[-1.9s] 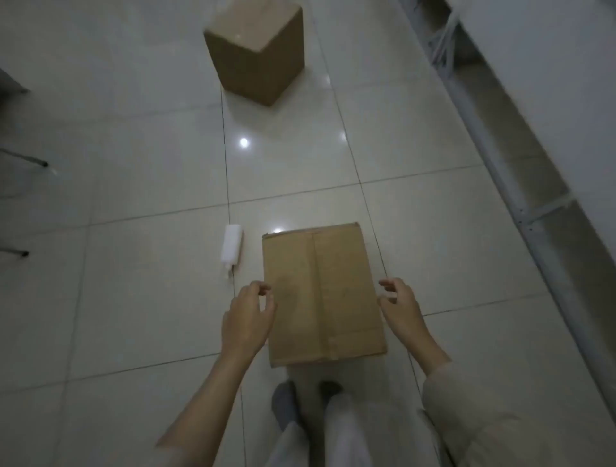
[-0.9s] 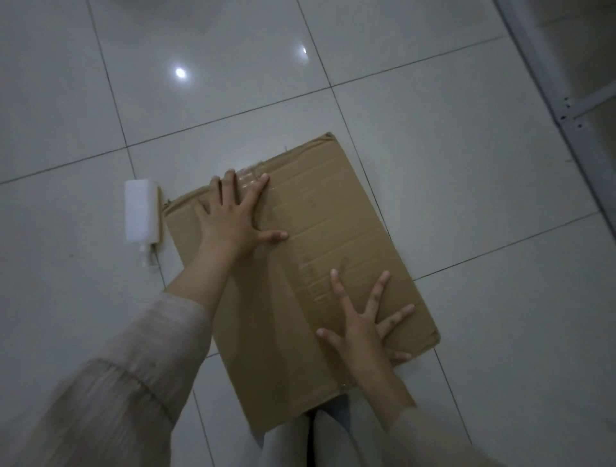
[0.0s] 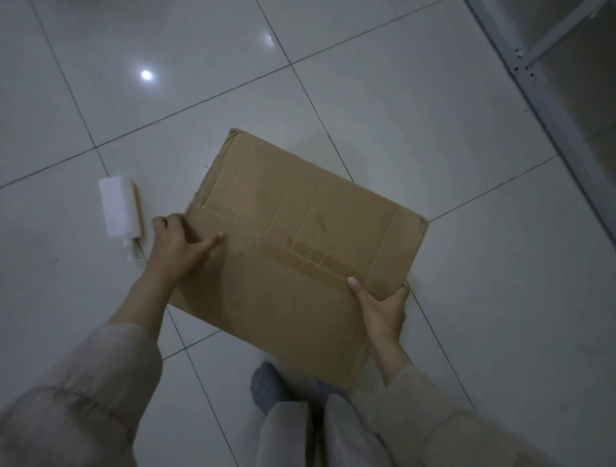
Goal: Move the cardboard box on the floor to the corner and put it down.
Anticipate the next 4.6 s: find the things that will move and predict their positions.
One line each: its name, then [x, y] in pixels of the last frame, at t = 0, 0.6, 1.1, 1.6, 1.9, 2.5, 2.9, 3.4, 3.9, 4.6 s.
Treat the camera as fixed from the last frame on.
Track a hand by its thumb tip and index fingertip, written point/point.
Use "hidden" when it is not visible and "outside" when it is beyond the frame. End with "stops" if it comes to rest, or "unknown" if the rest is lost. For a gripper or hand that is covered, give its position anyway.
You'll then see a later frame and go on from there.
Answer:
brown cardboard box: [296, 256] outside hidden hidden hidden hidden hidden hidden hidden hidden
right hand: [350, 277]/[389, 277] outside unknown

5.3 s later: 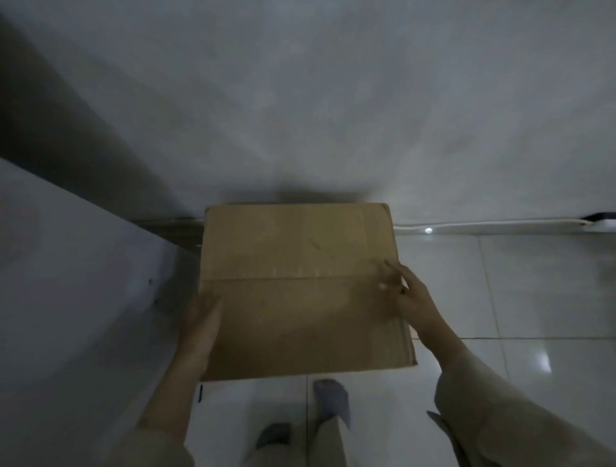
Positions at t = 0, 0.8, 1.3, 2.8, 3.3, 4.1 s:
brown cardboard box: [302, 285] [272, 298] stops
left hand: [216, 295]/[206, 289] [231, 254]/[238, 247] outside unknown
right hand: [381, 287]/[383, 261] [323, 258]/[311, 250] [108, 413]/[87, 399] unknown

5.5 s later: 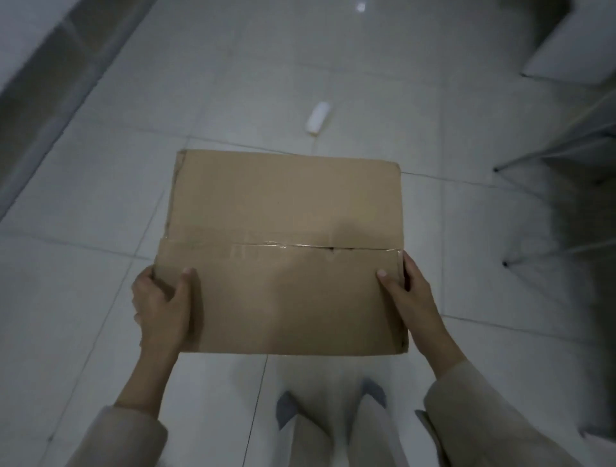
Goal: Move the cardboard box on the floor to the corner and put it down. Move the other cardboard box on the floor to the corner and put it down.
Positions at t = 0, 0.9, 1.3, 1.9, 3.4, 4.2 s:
brown cardboard box: [286, 250] outside outside outside hidden hidden
left hand: [199, 265]/[177, 268] outside outside outside unknown
right hand: [394, 272]/[401, 249] outside outside outside unknown

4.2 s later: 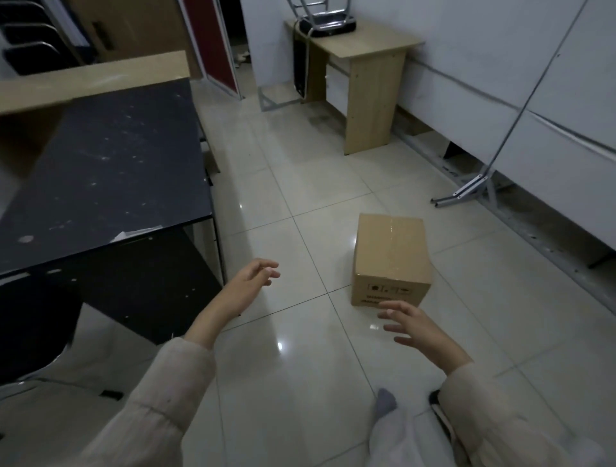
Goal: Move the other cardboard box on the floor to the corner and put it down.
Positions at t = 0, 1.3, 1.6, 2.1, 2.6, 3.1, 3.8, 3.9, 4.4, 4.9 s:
brown cardboard box: [391, 260] [391, 260] [391, 260] [388, 263] [421, 262] [511, 345] outside outside outside outside
left hand: [271, 265]/[282, 262] [387, 174]/[389, 179] [386, 203]/[388, 206] [391, 230]/[383, 220] [421, 227]/[413, 217] [523, 263]/[538, 251] outside outside unknown
right hand: [389, 307]/[380, 304] [429, 235]/[428, 237] [406, 260]/[411, 267] [399, 275]/[402, 290] [440, 277]/[446, 292] [502, 366]/[514, 408] outside outside outside unknown

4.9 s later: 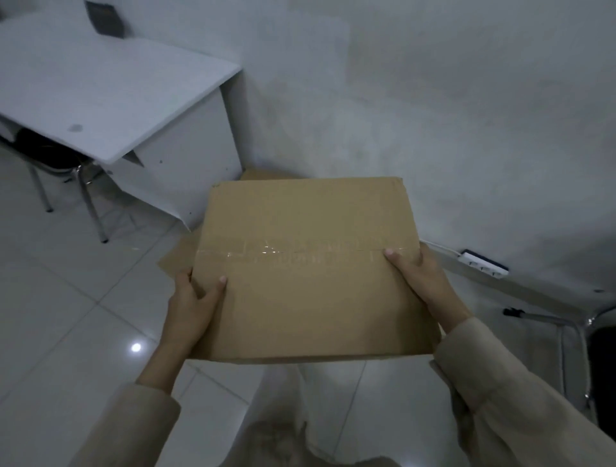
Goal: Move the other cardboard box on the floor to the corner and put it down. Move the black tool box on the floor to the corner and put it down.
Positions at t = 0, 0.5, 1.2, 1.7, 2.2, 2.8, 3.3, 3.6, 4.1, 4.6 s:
brown cardboard box: [311, 265] [358, 200] [363, 235] [345, 246] stops
left hand: [221, 273]/[193, 263] [302, 171]/[287, 163] [325, 212]/[319, 205] [325, 227]/[322, 223] [336, 224]/[337, 222] [352, 251]/[357, 252] [366, 417]/[375, 421] outside outside outside
right hand: [386, 246]/[397, 240] [425, 187]/[440, 191] [400, 228]/[418, 226] [378, 251]/[393, 245] [383, 250]/[391, 247] [389, 316]/[393, 315] outside outside outside outside

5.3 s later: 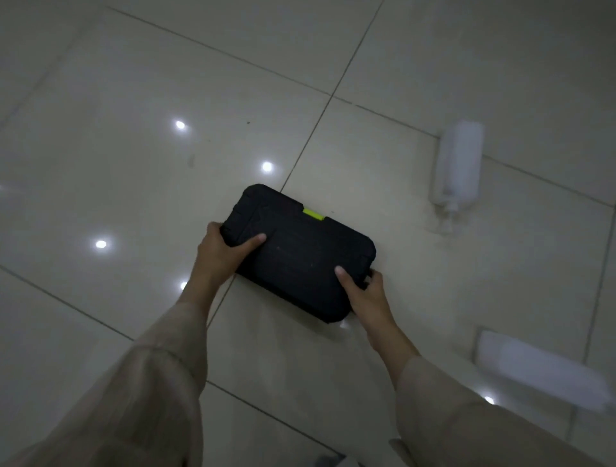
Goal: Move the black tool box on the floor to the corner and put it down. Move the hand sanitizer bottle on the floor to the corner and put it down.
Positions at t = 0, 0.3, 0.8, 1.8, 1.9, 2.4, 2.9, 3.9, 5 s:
black tool box with green latch: [298, 252] [288, 281] outside hidden hidden hidden outside hidden hidden
left hand: [265, 237]/[235, 231] [240, 274]/[208, 271] unknown
right hand: [336, 267]/[358, 268] [331, 286]/[356, 285] unknown

